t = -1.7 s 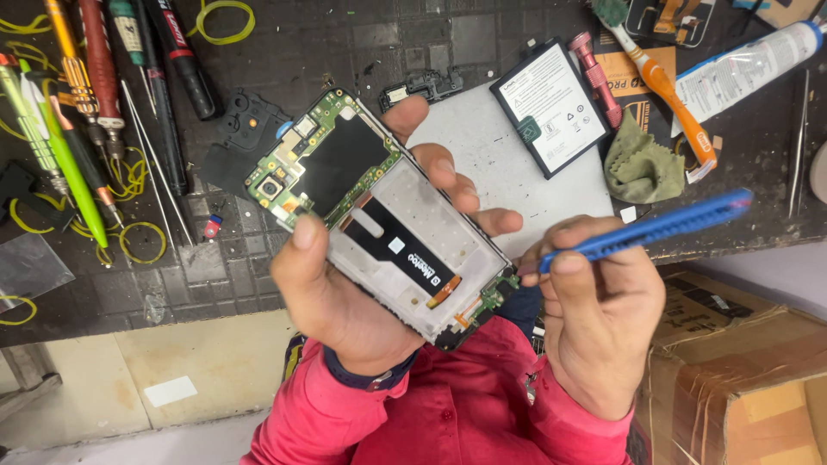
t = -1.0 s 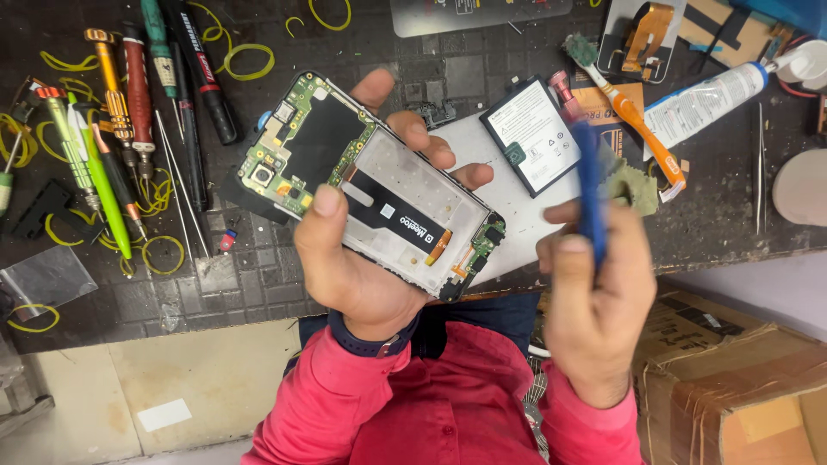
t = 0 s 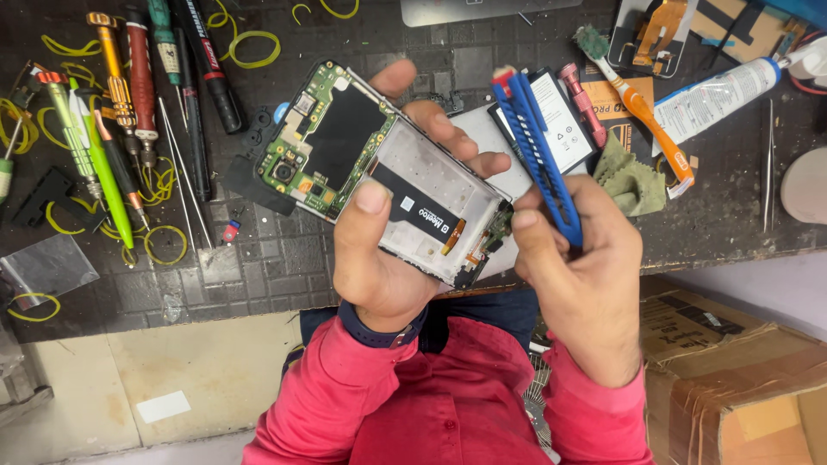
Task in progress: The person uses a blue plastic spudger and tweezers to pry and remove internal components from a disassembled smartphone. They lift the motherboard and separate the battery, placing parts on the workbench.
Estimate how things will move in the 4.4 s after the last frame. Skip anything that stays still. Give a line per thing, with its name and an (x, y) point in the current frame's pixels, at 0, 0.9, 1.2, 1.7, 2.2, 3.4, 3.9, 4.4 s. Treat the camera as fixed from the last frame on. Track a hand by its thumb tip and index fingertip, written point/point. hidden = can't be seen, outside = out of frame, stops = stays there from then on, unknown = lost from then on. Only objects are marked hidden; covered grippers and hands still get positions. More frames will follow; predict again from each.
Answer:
smartphone midframe with green motherboard: (385, 177) (405, 170) (409, 157) (401, 153) (413, 158) (681, 28) (642, 26) (648, 31)
yellow Meetoo replacement screen with flex cable: (407, 204) (385, 218) (389, 205) (386, 210) (396, 211) (367, 194) (424, 213) (357, 211)
blue plastic utility knife (pry tool): (539, 155) (603, 89) (584, 137) (524, 239) (544, 325) (733, 147) (695, 75) (698, 125)
left hand: (370, 193)/(398, 97) (302, 153)/(404, 88) (324, 151)/(398, 78) (341, 155)/(389, 68) (352, 160)/(397, 72) (325, 167)/(385, 86) (355, 156)/(497, 118) (337, 184)/(408, 101)
right hand: (520, 213)/(523, 210) (543, 172)/(573, 137) (461, 263)/(548, 162) (465, 234)/(542, 194) (497, 221)/(555, 259) (718, 137)/(729, 130) (627, 121)/(673, 120) (613, 125)/(668, 138)

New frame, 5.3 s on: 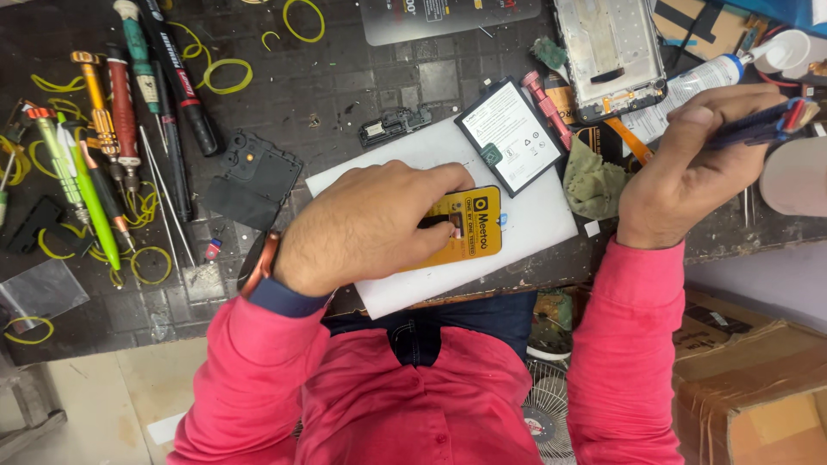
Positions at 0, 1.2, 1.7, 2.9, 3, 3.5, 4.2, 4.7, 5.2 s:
yellow Meetoo replacement screen with flex cable: (437, 232) (417, 222) stops
blue plastic utility knife (pry tool): (756, 127) (737, 129) (734, 136) (793, 160) (802, 150) (741, 160) hidden hidden hidden
left hand: (451, 229)/(466, 188) (428, 224)/(428, 203) (424, 218)/(422, 195) (382, 218)/(370, 198) (383, 218)/(371, 197) (382, 219)/(371, 196) (389, 236)/(375, 209) stops
right hand: (703, 107)/(706, 92) (695, 101)/(687, 120) (714, 113)/(686, 129) (773, 128)/(723, 137) (757, 116)/(706, 139) (711, 133)/(670, 148) (692, 141)/(650, 159) (681, 140)/(644, 157) (680, 139)/(646, 156)

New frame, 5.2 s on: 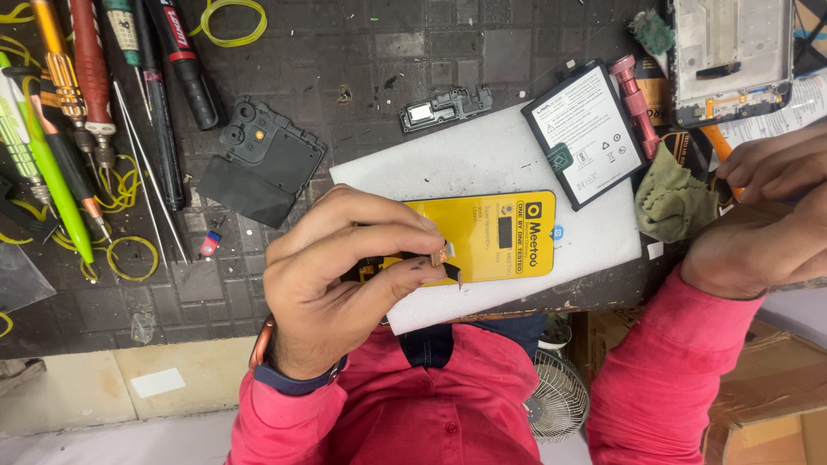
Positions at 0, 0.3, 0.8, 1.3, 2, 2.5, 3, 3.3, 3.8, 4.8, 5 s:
smartphone midframe with green motherboard: (731, 49) (731, 49) (731, 49) (739, 0) (774, 43) (604, 143) (572, 302) (582, 282) (594, 272) (589, 265) (586, 266)
blue plastic utility knife (pry tool): hidden hidden outside outside outside outside outside outside (815, 409) (789, 395) (796, 402)
left hand: (440, 268)/(425, 233) (442, 270)/(426, 233) (433, 258)/(423, 240) (428, 275)/(411, 256) (452, 287)/(458, 187) unknown
right hand: outside/(755, 187) outside/(764, 182) (813, 121)/outside (788, 79)/(815, 92) outside (775, 209)/(730, 176) outside (821, 368)/outside (617, 309)/(758, 330) (670, 273)/(733, 324) (648, 256)/(739, 324)

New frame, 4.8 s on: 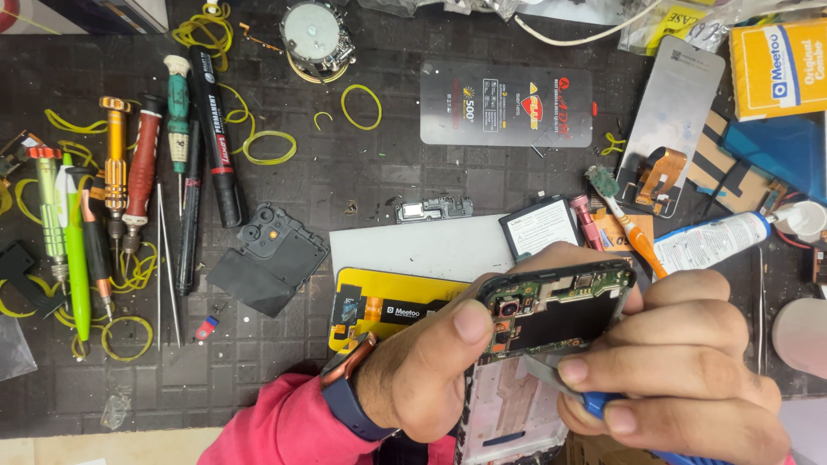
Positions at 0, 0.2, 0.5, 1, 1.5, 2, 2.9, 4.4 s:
smartphone midframe with green motherboard: (536, 355) (535, 356) (542, 351) (544, 354) (550, 363) (552, 389) (548, 388) (498, 143)
blue plastic utility knife (pry tool): (672, 453) (671, 455) (709, 390) (715, 349) (728, 332) (728, 307) (759, 290) (792, 254)
left hand: (482, 310)/(596, 315) (479, 312)/(600, 306) (491, 287)/(593, 288) (505, 297)/(585, 305) (522, 338)/(568, 293) (538, 298)/(585, 383) (543, 282)/(594, 391) (520, 260)/(532, 206)
right hand: (591, 363)/(637, 403) (575, 350)/(636, 401) (572, 367)/(679, 345) (597, 353)/(683, 320) (602, 340)/(674, 307) (604, 347)/(640, 317) (653, 327)/(698, 284) (704, 234)/(735, 223)

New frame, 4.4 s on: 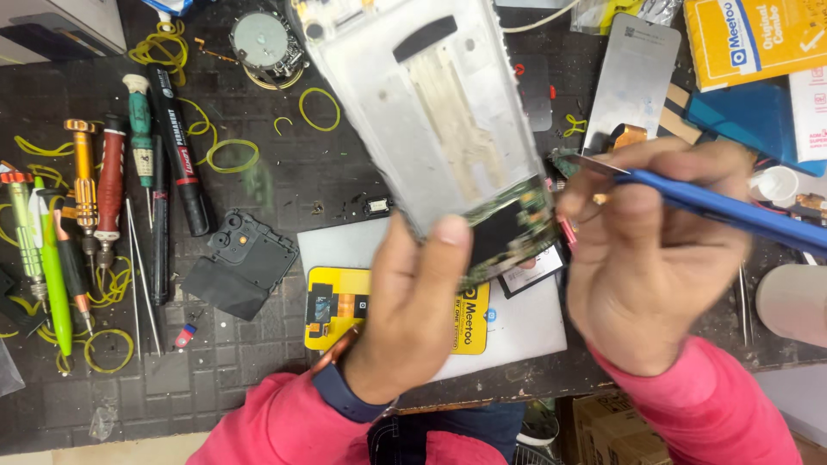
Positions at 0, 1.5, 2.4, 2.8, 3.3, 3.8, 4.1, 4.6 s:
smartphone midframe with green motherboard: (439, 129) (412, 149) (372, 233) (372, 239) (369, 232) (369, 228) (370, 224) (376, 240)
blue plastic utility knife (pry tool): (717, 209) (515, 195) (540, 270) (542, 267) (492, 225) (496, 224) stops
left hand: (465, 238)/(479, 188) (473, 234)/(451, 182) (470, 240)/(459, 162) (474, 244)/(468, 172) (469, 238)/(469, 163) (472, 241)/(479, 163) stops
right hand: (637, 199)/(667, 187) (547, 206)/(540, 179) (508, 238)/(530, 218) (509, 234)/(526, 215) (506, 232)/(516, 203) (506, 238)/(512, 216) (510, 235)/(518, 216) (510, 238)/(519, 219)

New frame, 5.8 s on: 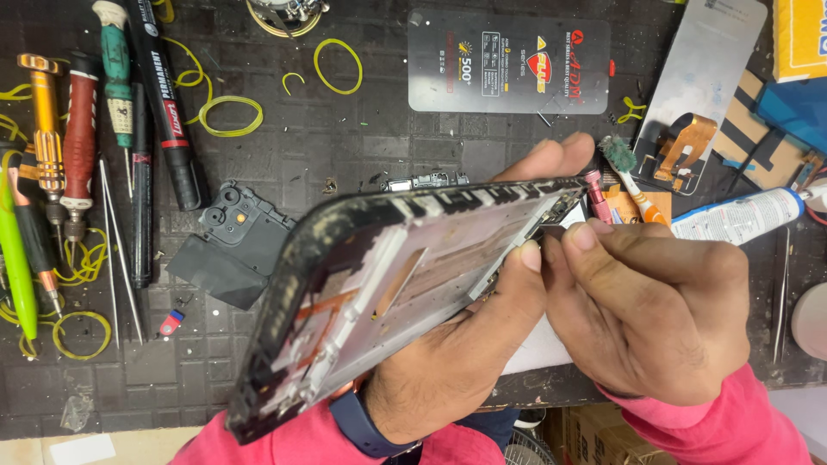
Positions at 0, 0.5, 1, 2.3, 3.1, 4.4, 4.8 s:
smartphone midframe with green motherboard: (401, 282) (416, 260) (428, 208) (449, 176) (448, 163) (480, 152) (564, 161)
blue plastic utility knife (pry tool): (553, 232) hidden hidden hidden hidden hidden (613, 228)
left hand: (526, 252)/(544, 170) (530, 255)/(550, 177) (530, 270)/(551, 205) (541, 282)/(561, 231) (548, 267)/(562, 194) (552, 267)/(563, 218) (556, 285)/(527, 191)
right hand: (556, 252)/(586, 236) (567, 238)/(586, 231) (588, 239)/(590, 236) (618, 253)/(583, 244) (613, 257)/(588, 244) (601, 235)/(599, 225) (650, 221)/(665, 219)

